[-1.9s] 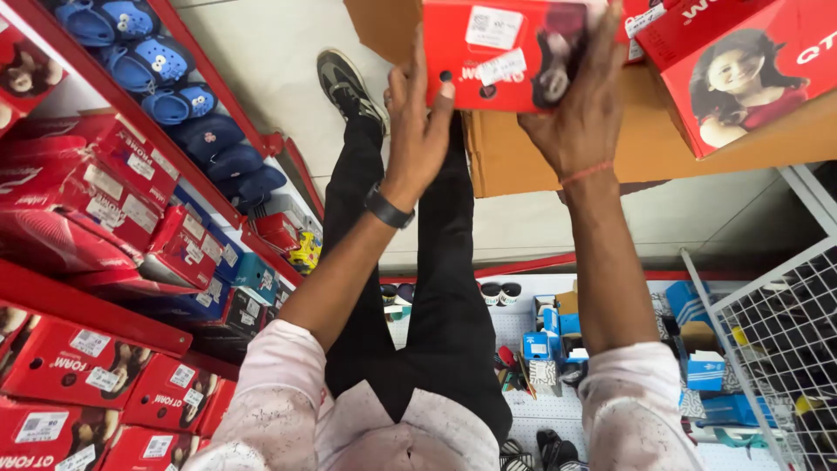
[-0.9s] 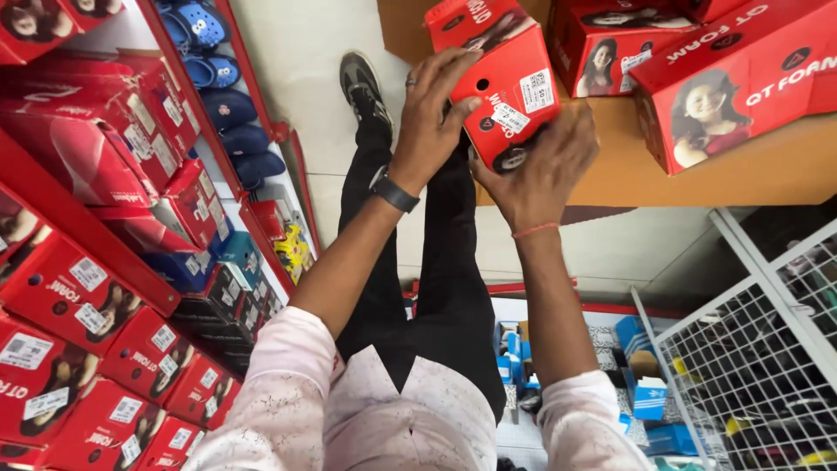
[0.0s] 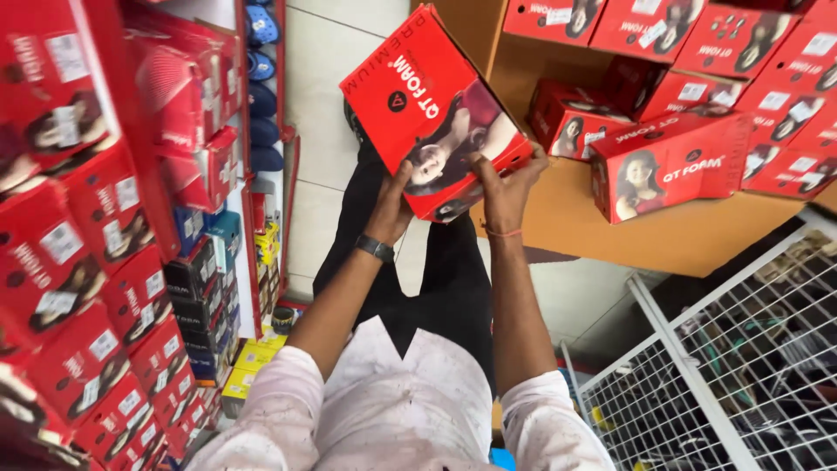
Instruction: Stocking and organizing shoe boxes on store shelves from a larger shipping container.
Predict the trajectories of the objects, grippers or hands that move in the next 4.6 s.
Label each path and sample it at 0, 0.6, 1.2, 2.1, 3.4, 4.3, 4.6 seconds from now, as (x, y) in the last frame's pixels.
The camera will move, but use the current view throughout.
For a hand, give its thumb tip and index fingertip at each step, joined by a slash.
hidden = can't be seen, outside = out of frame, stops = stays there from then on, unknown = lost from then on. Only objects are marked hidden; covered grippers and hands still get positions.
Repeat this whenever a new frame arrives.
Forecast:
red QT Foam shoe box: (435, 115) (303, 202) outside hidden hidden hidden hidden
left hand: (401, 164)/(405, 144) (190, 243)/(275, 208) outside unknown
right hand: (477, 155)/(524, 143) (368, 273)/(390, 235) outside unknown

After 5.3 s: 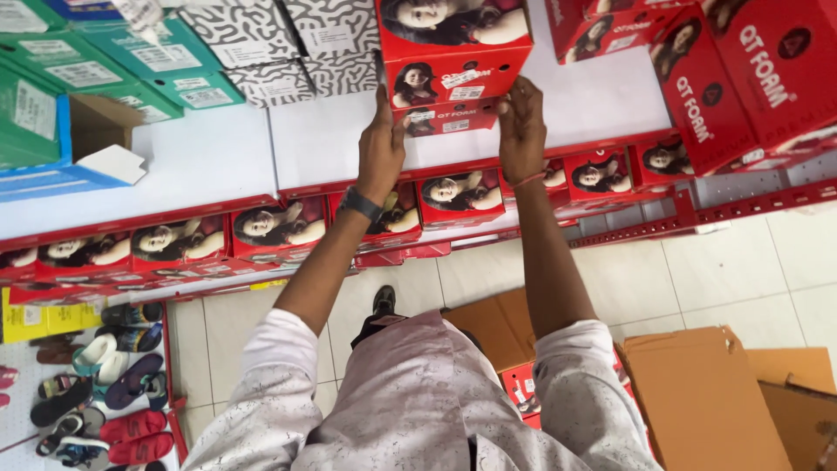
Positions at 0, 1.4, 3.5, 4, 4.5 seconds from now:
red QT Foam shoe box: (455, 55) (448, 84) stops
red QT Foam shoe box: hidden (596, 465) hidden hidden outside
left hand: (405, 119)/(380, 81) (506, 375)/(521, 366) unknown
right hand: (505, 100)/(517, 79) (511, 412)/(517, 411) unknown

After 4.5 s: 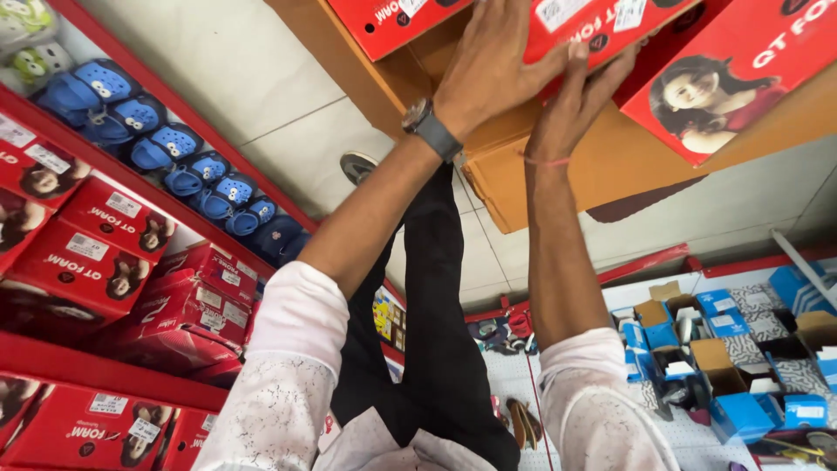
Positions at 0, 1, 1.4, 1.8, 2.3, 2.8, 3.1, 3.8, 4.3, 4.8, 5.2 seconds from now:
red QT Foam shoe box: (602, 29) outside outside outside outside outside outside outside outside outside outside
right hand: (583, 47)/(626, 22) outside unknown

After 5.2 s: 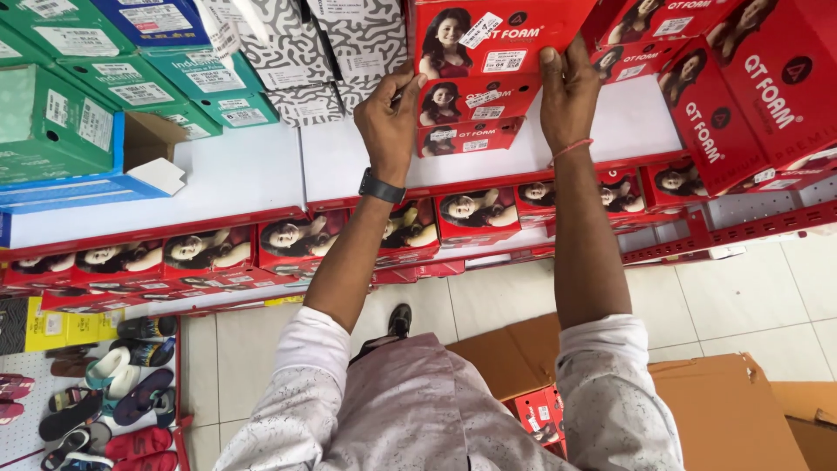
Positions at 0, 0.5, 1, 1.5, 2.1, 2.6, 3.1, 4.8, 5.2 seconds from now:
red QT Foam shoe box: (500, 39) (492, 53) (532, 77) stops
red QT Foam shoe box: outside outside outside outside outside outside outside outside (502, 468)
left hand: (422, 79)/(413, 79) (415, 101)/(406, 81) (508, 249)/(510, 238) (561, 398)/(565, 389) (554, 455)/(559, 451) (513, 449)/(522, 444) (489, 459)/(505, 452) outside/(504, 458) (491, 457)/(505, 440)
right hand: (543, 50)/(547, 24) (549, 82)/(565, 51) (549, 283)/(559, 272) (558, 440)/(566, 438) outside outside outside outside outside

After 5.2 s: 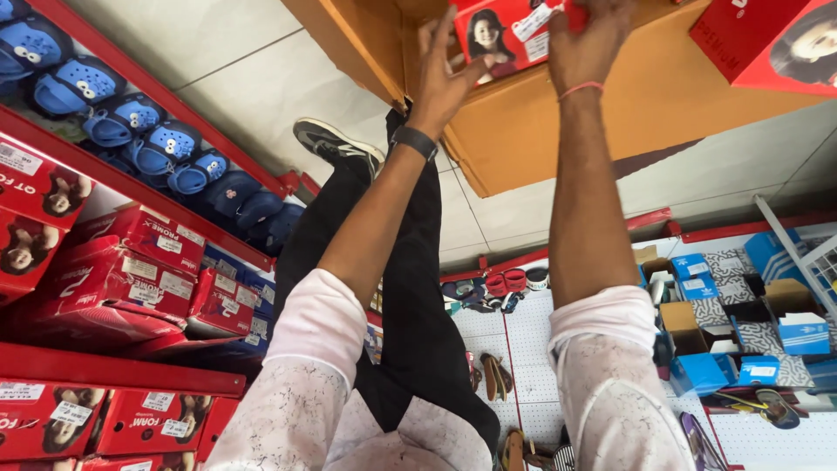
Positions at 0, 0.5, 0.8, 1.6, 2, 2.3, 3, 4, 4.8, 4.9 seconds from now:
red QT Foam shoe box: (517, 37) (519, 37) (505, 35) (452, 189) (304, 429) outside outside hidden outside outside
left hand: (492, 61)/(455, 2) (443, 5)/outside (425, 7)/outside (350, 192)/(376, 152) (193, 461)/(245, 360) outside outside outside outside outside
right hand: (562, 17)/outside outside outside/(569, 1) (559, 160)/(546, 138) (387, 444)/(406, 394) outside outside unknown

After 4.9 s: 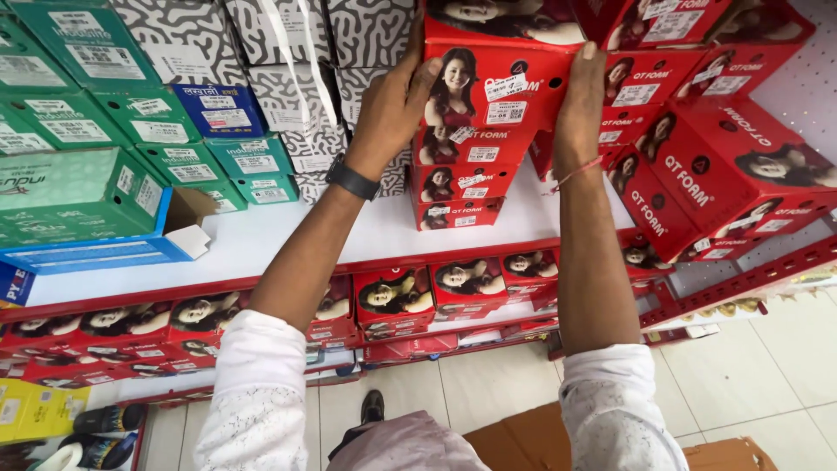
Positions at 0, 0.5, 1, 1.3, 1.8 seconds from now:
left hand: (434, 61)/(423, 26) (436, 80)/(420, 48) (432, 109)/(415, 65) (446, 154)/(410, 110) (504, 325)/(500, 292)
right hand: (591, 50)/(601, 44) (560, 57)/(580, 49) (558, 64)/(572, 52) (550, 133)/(564, 112) (538, 342)/(539, 334)

